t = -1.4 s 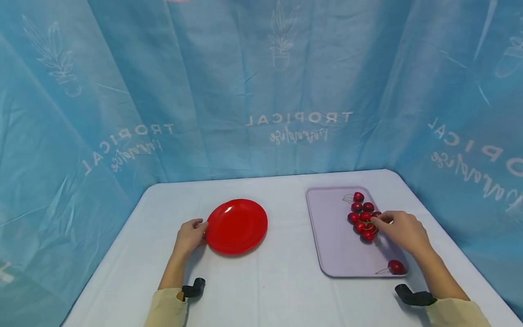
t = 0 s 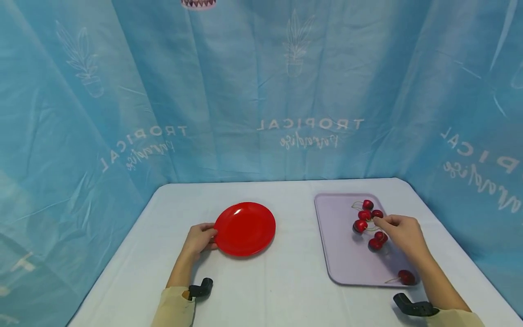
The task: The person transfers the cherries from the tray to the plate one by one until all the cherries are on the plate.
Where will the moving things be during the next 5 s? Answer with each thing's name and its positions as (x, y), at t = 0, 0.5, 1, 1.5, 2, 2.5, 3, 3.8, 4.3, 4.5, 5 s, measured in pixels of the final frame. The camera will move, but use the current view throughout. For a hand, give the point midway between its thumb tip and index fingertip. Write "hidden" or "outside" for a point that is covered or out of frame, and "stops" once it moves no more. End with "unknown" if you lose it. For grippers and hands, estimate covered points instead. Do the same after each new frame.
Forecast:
pair of red cherries: (363, 221) (351, 220) (336, 217) (315, 219) (304, 221) (293, 223) (275, 225) (260, 227) (249, 228) (246, 227) (237, 231)
right hand: (378, 223) (367, 220) (350, 218) (330, 220) (318, 220) (304, 222) (287, 224) (270, 224) (257, 224) (253, 224) (244, 228)

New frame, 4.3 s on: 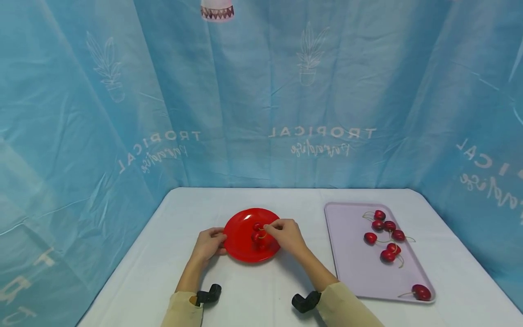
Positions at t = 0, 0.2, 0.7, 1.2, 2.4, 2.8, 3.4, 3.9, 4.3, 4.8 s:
pair of red cherries: (258, 233) (255, 232) (246, 235) (243, 239) stops
right hand: (267, 230) (262, 229) (253, 232) (252, 235) (269, 230) (279, 226) (291, 225) (300, 227) (308, 230) (320, 230)

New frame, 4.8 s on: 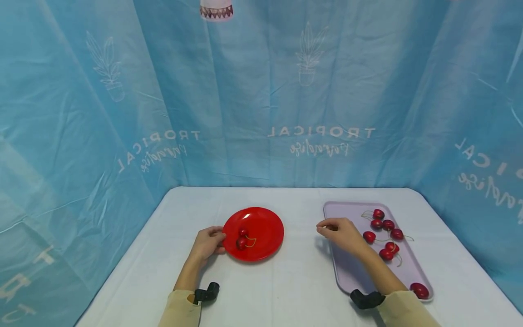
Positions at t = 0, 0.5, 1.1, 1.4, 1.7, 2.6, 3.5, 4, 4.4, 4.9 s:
pair of red cherries: (378, 245) (378, 245) (378, 245) (378, 245) (378, 245) (378, 245) (377, 247) (375, 247) (376, 240) (360, 237)
right hand: (319, 229) (330, 228) (347, 229) (358, 226) (366, 227) (390, 233) (393, 240) (390, 236) (391, 231) (374, 228)

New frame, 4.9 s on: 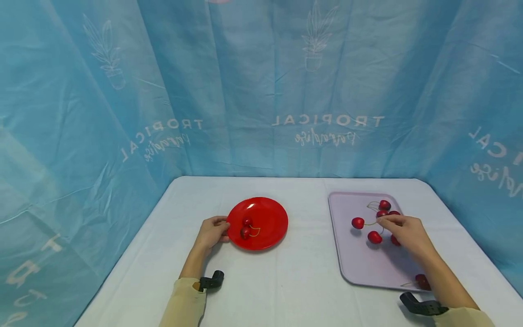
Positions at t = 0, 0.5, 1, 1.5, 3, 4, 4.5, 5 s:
pair of red cherries: (366, 230) (354, 225) (335, 225) (325, 224) (287, 224) (267, 229) (260, 232) (259, 232)
right hand: (381, 220) (369, 216) (348, 214) (338, 214) (298, 214) (278, 218) (274, 226) (274, 225)

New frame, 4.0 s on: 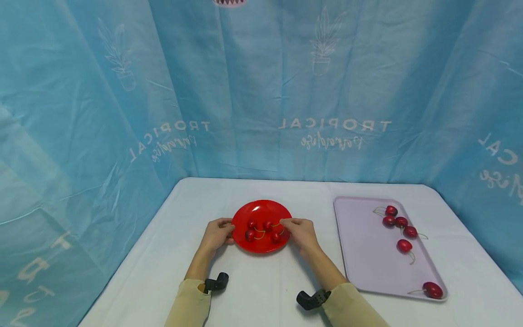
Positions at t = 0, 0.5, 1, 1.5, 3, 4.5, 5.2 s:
right hand: (283, 221) (279, 229) (279, 228) (287, 222) (343, 217) (389, 225) (407, 224)

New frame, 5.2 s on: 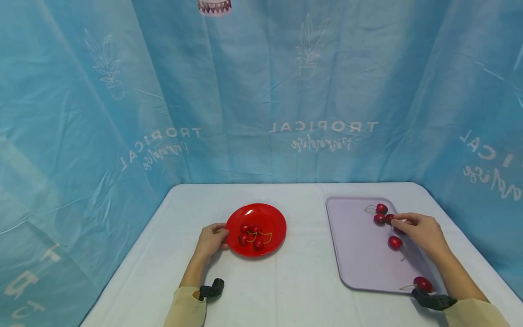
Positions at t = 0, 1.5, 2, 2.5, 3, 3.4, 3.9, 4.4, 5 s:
single dark red cherry: (391, 219) (388, 218) (374, 214) (361, 215) (348, 216) (337, 217) (322, 213) (312, 214) (294, 218)
right hand: (396, 221) (398, 220) (386, 216) (373, 218) (359, 218) (347, 218) (332, 214) (320, 216) (302, 219)

